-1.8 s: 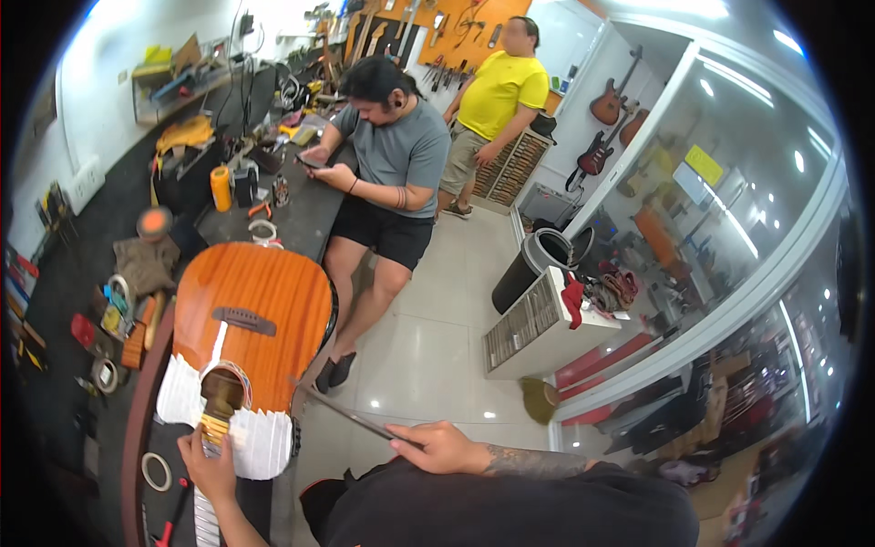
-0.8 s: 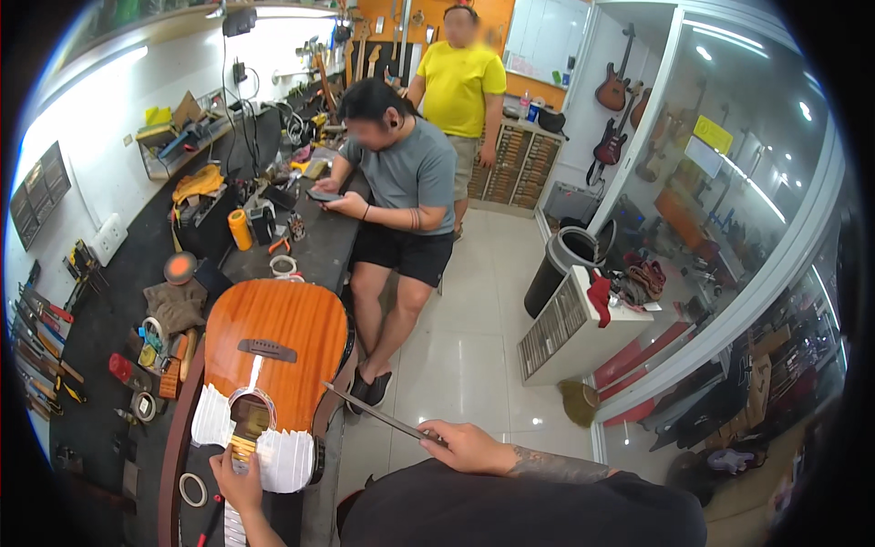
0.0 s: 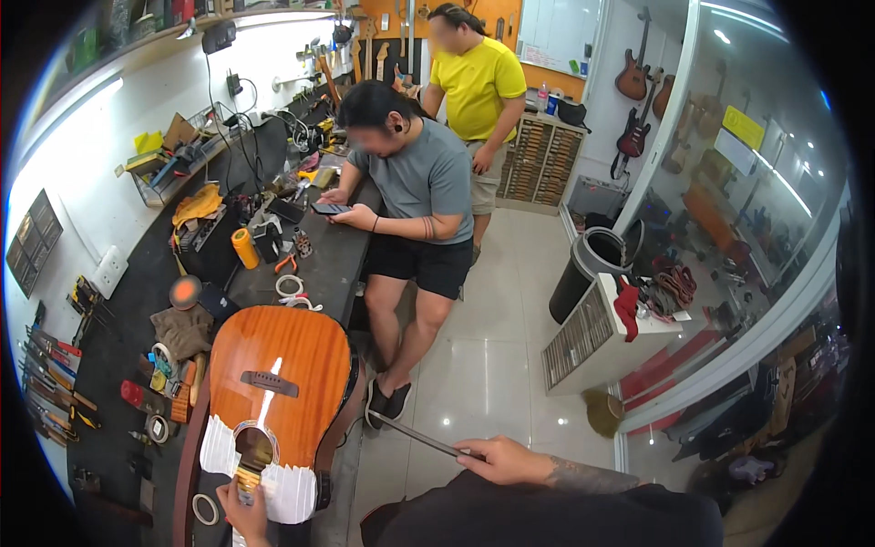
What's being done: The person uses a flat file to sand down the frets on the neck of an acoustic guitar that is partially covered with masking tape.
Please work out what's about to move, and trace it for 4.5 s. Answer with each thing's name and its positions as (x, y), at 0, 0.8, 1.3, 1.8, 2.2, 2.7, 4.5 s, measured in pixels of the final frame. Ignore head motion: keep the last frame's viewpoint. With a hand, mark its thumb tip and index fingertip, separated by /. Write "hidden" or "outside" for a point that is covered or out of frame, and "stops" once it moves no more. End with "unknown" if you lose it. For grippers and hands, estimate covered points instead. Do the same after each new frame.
flat metal file with wooden handle: (421, 438) (451, 434) (378, 455) (333, 484) (302, 482) (310, 483) (269, 467)
left hand: (258, 492)/(236, 479) (256, 492)/(234, 479) (262, 486)/(240, 473) (271, 475)/(248, 463) (264, 486)/(241, 479) stops
right hand: (461, 461)/(454, 447) (475, 444)/(460, 430) (408, 472)/(395, 455) (356, 499)/(335, 482) (334, 497)/(312, 486) (345, 500)/(319, 490) (303, 491)/(287, 469)

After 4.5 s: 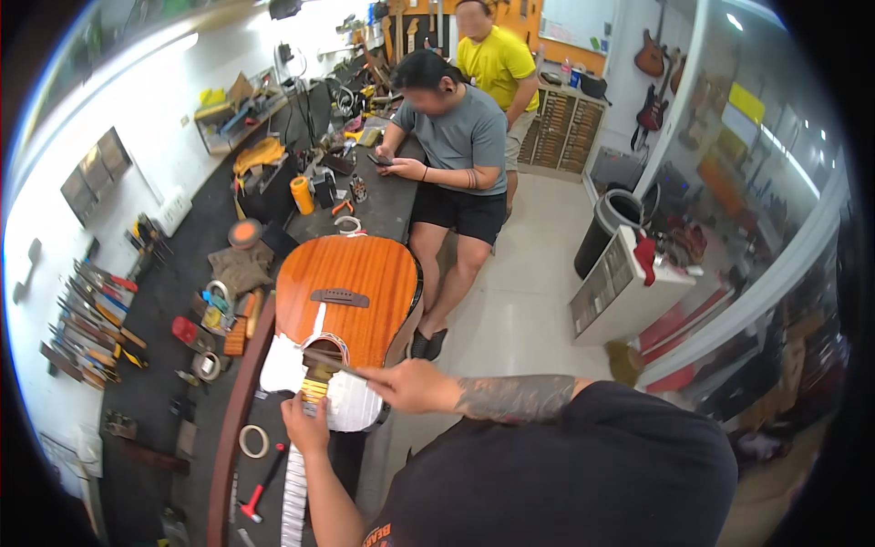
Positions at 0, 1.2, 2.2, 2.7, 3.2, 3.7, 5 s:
flat metal file with wooden handle: (344, 366) (571, 316) (563, 360) (493, 356) (464, 345) (500, 357) (491, 357)
left hand: (325, 401)/(301, 392) (312, 408)/(289, 398) (305, 410)/(283, 398) (325, 402)/(300, 393) (316, 408)/(292, 398) (311, 409)/(289, 398) (321, 416)/(296, 406)
right hand: (377, 389)/(361, 369) (578, 324)/(574, 316) (566, 362)/(562, 359) (508, 373)/(503, 363) (486, 358)/(476, 351) (512, 368)/(505, 363) (501, 363)/(498, 361)

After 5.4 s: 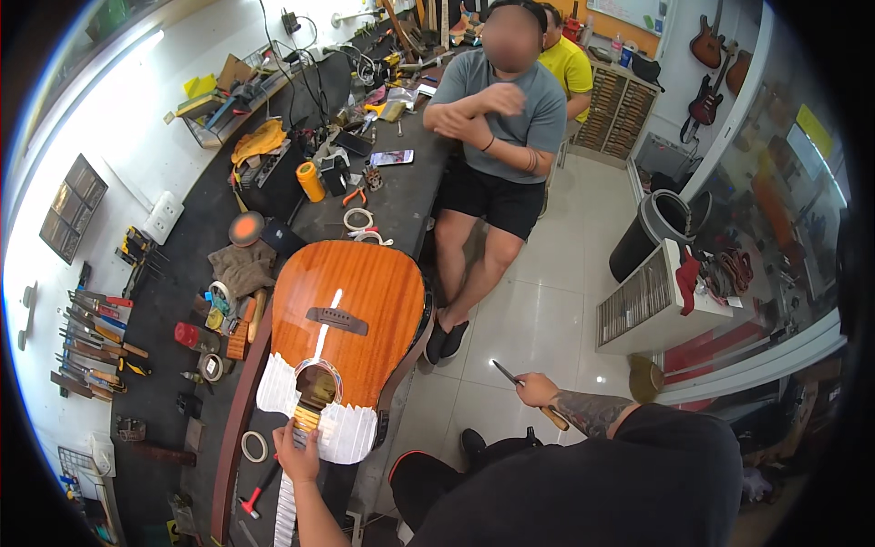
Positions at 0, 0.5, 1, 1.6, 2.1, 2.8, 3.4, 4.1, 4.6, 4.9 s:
flat metal file with wooden handle: (510, 376) (501, 392) (513, 399) (517, 335) (451, 362) (360, 424) (376, 428) (363, 424) (369, 422) (370, 426)
right hand: (517, 386)/(515, 380) (509, 399)/(506, 399) (519, 406)/(518, 409) (525, 345)/(523, 337) (473, 378)/(464, 361) (395, 441)/(371, 430) (418, 451)/(401, 436) (401, 445)/(383, 432) stops

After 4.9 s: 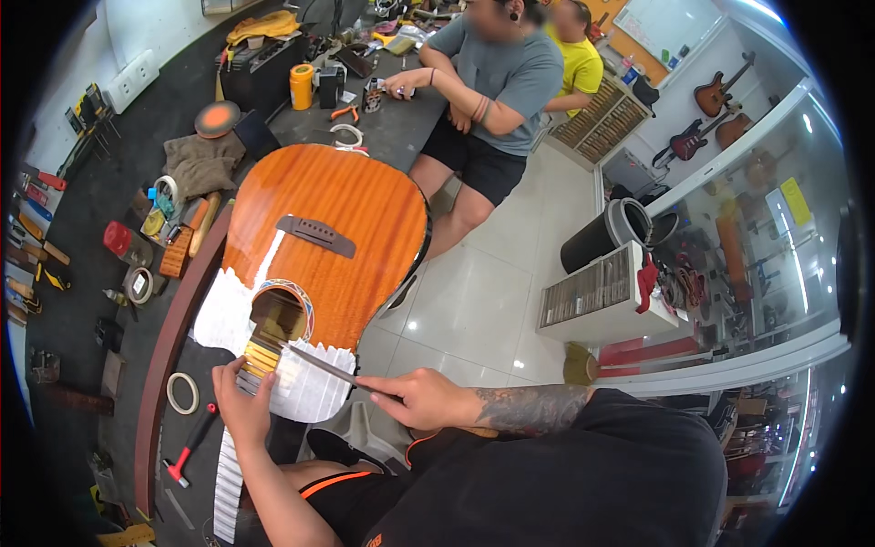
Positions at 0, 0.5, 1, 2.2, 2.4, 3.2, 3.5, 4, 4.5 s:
flat metal file with wooden handle: (335, 371) (327, 360) (322, 370) (300, 357) (315, 361) (286, 353) (288, 352) (304, 365) (312, 358)
right hand: (374, 400)/(354, 380) (372, 384)/(352, 368) (368, 393)/(340, 378) (340, 383)/(310, 364) (353, 388)/(323, 372) (329, 377)/(301, 360) (328, 375)/(300, 357) (345, 390)/(316, 374) (356, 382)/(331, 367)

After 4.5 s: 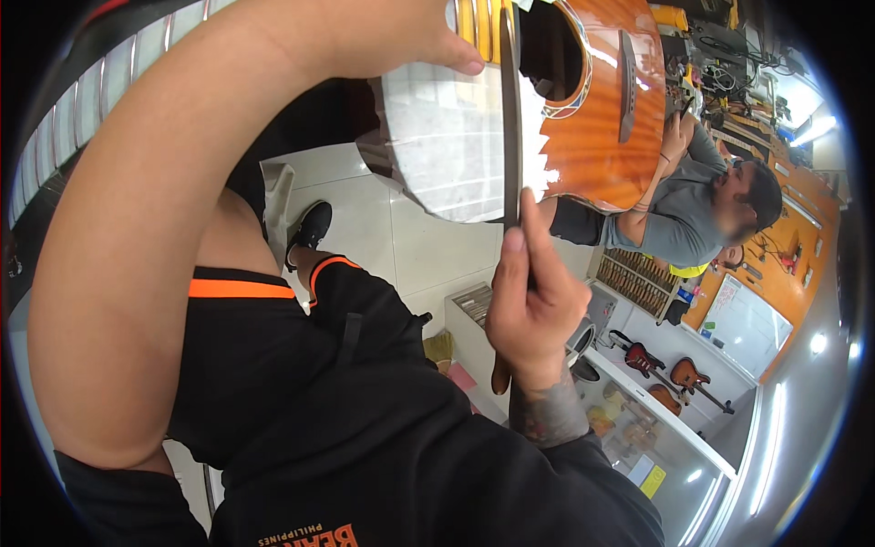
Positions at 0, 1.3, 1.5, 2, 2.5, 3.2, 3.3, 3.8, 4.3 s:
flat metal file with wooden handle: (513, 144) (470, 52) (472, 128) (471, 93) (469, 64) (472, 166) (476, 130) (480, 145) (492, 172)
left hand: (474, 68)/outside (446, 59)/outside (454, 61)/outside (446, 58)/outside (443, 57)/outside (459, 67)/outside (458, 68)/outside (463, 68)/outside (478, 62)/outside
right hand: (508, 235)/(526, 188) (478, 159)/(498, 96) (476, 240)/(496, 182) (470, 214)/(493, 145) (469, 188)/(492, 117) (476, 268)/(493, 217) (475, 233)/(491, 178) (480, 244)/(499, 188) (484, 256)/(505, 200)

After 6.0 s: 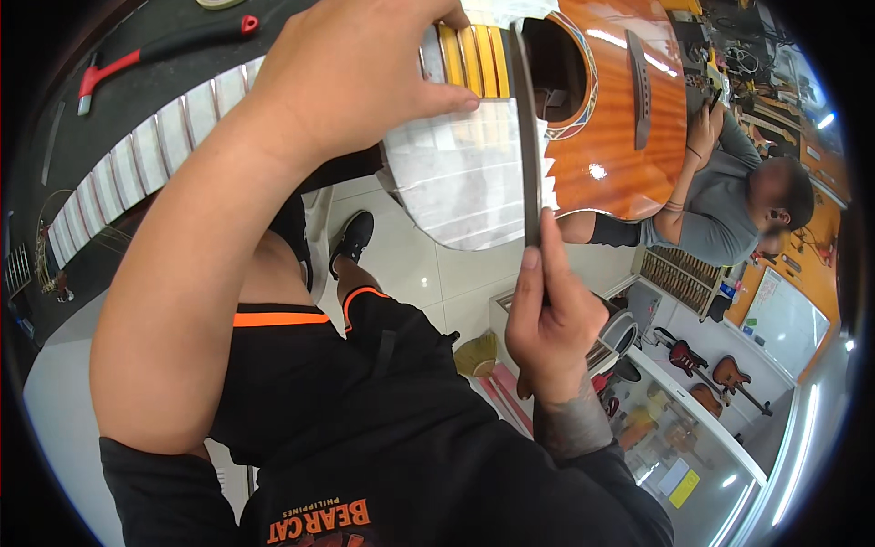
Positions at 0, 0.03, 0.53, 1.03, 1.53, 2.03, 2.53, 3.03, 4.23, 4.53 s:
flat metal file with wooden handle: (529, 157) (525, 163) (502, 202) (490, 86) (484, 78) (492, 80) (507, 179) (471, 198) (471, 82) (465, 195)
left hand: (475, 101)/(447, 35) (477, 102)/(450, 35) (480, 103)/(450, 36) (468, 96)/(442, 32) (475, 97)/(450, 35) (477, 103)/(449, 39) (478, 107)/(452, 37) (435, 104)/(446, 29) (425, 110)/(406, 30) (422, 110)/(405, 29)
right hand: (524, 254)/(548, 203) (521, 260)/(544, 209) (501, 289)/(519, 247) (497, 170)/(506, 113) (496, 178)/(509, 119) (493, 177)/(509, 121) (512, 274)/(528, 220) (490, 302)/(490, 251) (485, 198)/(495, 131) (485, 298)/(497, 245)

